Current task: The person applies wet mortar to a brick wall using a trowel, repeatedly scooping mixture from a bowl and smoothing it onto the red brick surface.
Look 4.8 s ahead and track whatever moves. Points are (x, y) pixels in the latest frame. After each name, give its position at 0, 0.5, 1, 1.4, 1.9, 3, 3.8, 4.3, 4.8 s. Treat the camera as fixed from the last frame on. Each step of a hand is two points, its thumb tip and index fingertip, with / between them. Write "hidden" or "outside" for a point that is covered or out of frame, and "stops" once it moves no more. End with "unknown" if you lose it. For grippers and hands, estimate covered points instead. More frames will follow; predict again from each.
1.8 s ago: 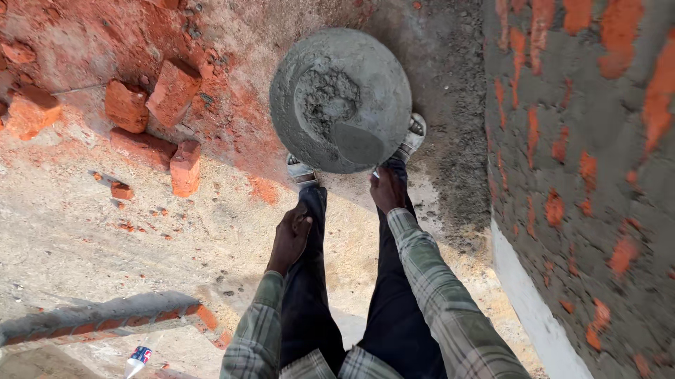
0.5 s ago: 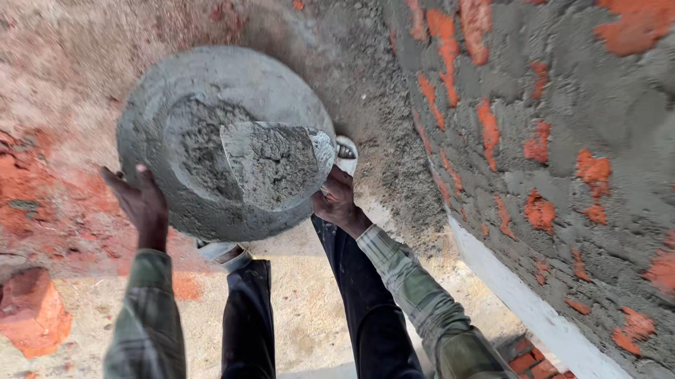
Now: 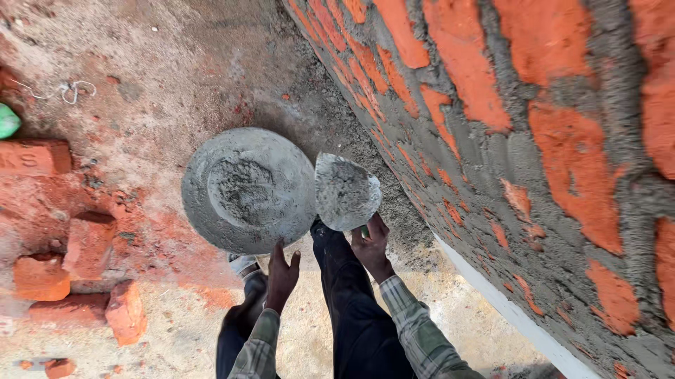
steel trowel with green handle: (347, 196) (397, 163) (390, 117) (415, 96) (418, 117) (390, 140) (363, 169) (270, 176) (272, 195)
round metal mortar bowl: (251, 191) (251, 191) (251, 191) (251, 191) (251, 191) (251, 191) (251, 191) (272, 177) (294, 167)
left hand: (298, 254)/(280, 241) (293, 207)/(287, 190) (303, 216)/(299, 201) (300, 214)/(296, 198) (298, 212)/(294, 198) (291, 211)/(287, 199) (255, 186)/(247, 177) (191, 184)/(195, 189) (219, 171)/(212, 173)
right hand: (354, 223)/(358, 211) (385, 187)/(391, 190) (375, 146)/(375, 150) (407, 127)/(404, 125) (394, 145)/(396, 157) (382, 164)/(387, 175) (361, 191)/(359, 194) (286, 196)/(292, 197) (272, 210)/(268, 219)

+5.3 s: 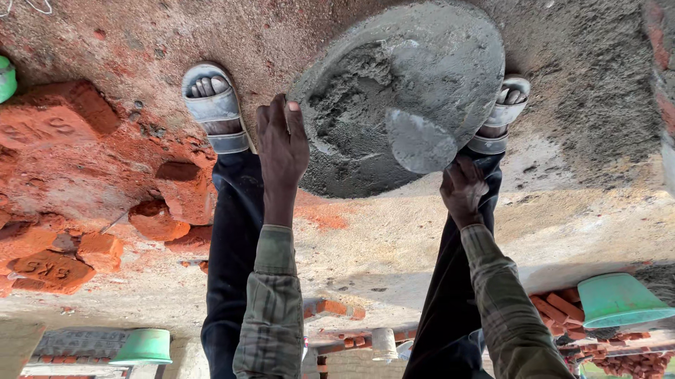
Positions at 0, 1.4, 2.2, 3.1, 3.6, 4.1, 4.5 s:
steel trowel with green handle: (423, 143) (541, 73) outside outside outside outside outside
round metal mortar bowl: (392, 100) (407, 124) stops
left hand: (292, 104)/(280, 96) (439, 253)/(426, 213) (471, 254)/(461, 222) (473, 249)/(464, 212) (475, 245)/(467, 206) (481, 244)/(471, 204) (484, 246)/(474, 208)
right hand: (444, 170)/(444, 166) (532, 114)/(541, 127) outside/(549, 12) outside outside/(603, 4) outside outside

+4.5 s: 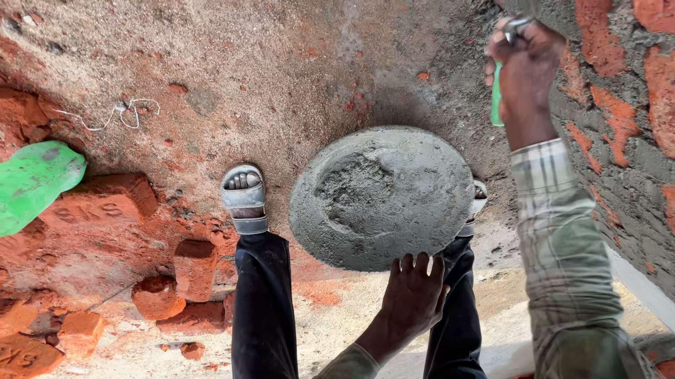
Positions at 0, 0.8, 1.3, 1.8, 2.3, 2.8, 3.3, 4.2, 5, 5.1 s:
steel trowel with green handle: (514, 29) (616, 46) (560, 42) (511, 60) (596, 130) (399, 173) (372, 211) (362, 194) (388, 169) (423, 140)
round metal mortar bowl: (381, 198) (381, 198) (381, 198) (381, 198) (381, 198) (381, 198) (365, 180) (374, 176) (366, 203) (366, 203)
left hand: (449, 291)/(437, 259) (447, 284)/(435, 252) (446, 284)/(433, 252) (442, 284)/(431, 251) (432, 283)/(423, 251) (315, 219)/(292, 200) (268, 213)/(257, 200) (303, 216)/(294, 195) (344, 263)/(310, 236) (390, 297)/(367, 262)
right hand: (500, 38)/(497, 35) (569, 78)/(560, 74) (535, 61)/(528, 57) (494, 59)/(495, 67) (590, 92)/(588, 99) (415, 204)/(420, 208) (365, 234)/(362, 240) (388, 208)/(383, 206) (408, 185)/(419, 194) (427, 169)/(435, 184)

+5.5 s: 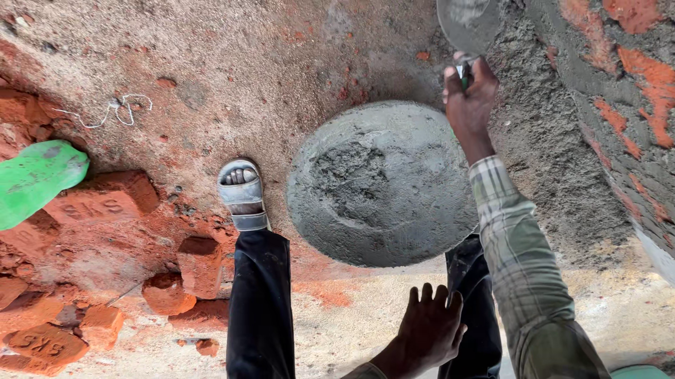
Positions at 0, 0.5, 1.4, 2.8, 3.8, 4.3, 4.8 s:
steel trowel with green handle: (467, 29) (469, 5) outside outside (465, 32) (435, 6) (459, 48)
left hand: (462, 329)/(452, 292) (466, 331)/(454, 296) (468, 336)/(460, 293) (467, 325)/(454, 287) (467, 319)/(455, 282) (464, 322)/(446, 267) (459, 316)/(448, 274)
right hand: (447, 71)/(455, 71) (448, 42)/(449, 37) (439, 31)/(443, 29) outside (440, 66)/(445, 74) (422, 34)/(428, 33) (447, 86)/(448, 85)

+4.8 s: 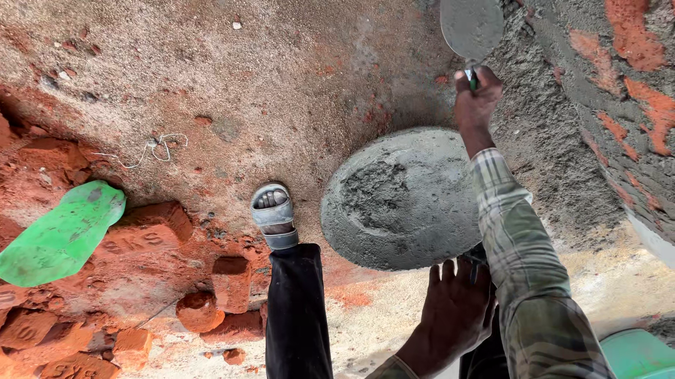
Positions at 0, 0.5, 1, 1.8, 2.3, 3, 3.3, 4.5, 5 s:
steel trowel with green handle: (471, 32) (486, 20) (519, 10) outside outside outside outside outside (564, 31)
left hand: (496, 305)/(481, 264) (489, 303)/(474, 262) (493, 301)/(478, 262) (494, 291)/(480, 255) (492, 290)/(478, 259) (490, 284)/(474, 257) (488, 288)/(471, 254) (487, 279)/(470, 244) (477, 287)/(465, 249)
right hand: (459, 72)/(460, 71) (468, 55)/(472, 56) (491, 60)/(494, 77) outside/(528, 2) outside (459, 33)/(460, 45) outside outside (549, 32)/(537, 41)

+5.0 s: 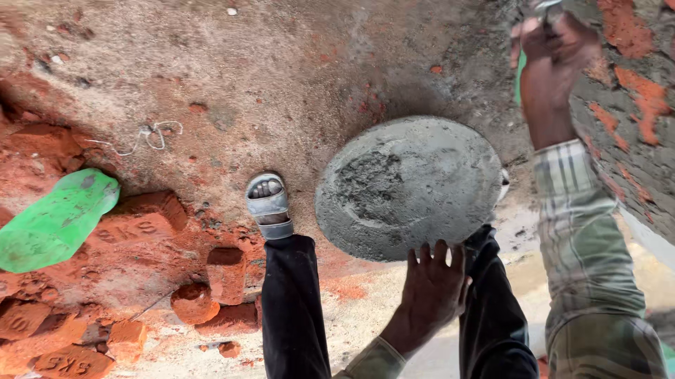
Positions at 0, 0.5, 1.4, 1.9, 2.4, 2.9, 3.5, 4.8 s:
steel trowel with green handle: (541, 13) (449, 156) (363, 205) (413, 196) (376, 191) (464, 158) (561, 133) (543, 119)
round metal mortar bowl: (408, 188) (408, 188) (397, 185) (395, 181) (411, 182) (408, 202) stops
left hand: (470, 281)/(456, 244) (411, 252)/(394, 225) (303, 190)/(293, 183) (329, 174)/(307, 158) (343, 189)/(314, 167) (319, 185)/(282, 172) (492, 331)/(476, 295) (477, 304)/(460, 274)
right hand: (526, 15)/(515, 25) (459, 202)/(469, 210) (365, 233)/(366, 237) (425, 223)/(425, 222) (381, 212)/(383, 213) (466, 199)/(473, 210) (535, 163)/(541, 171) (522, 144)/(529, 156)

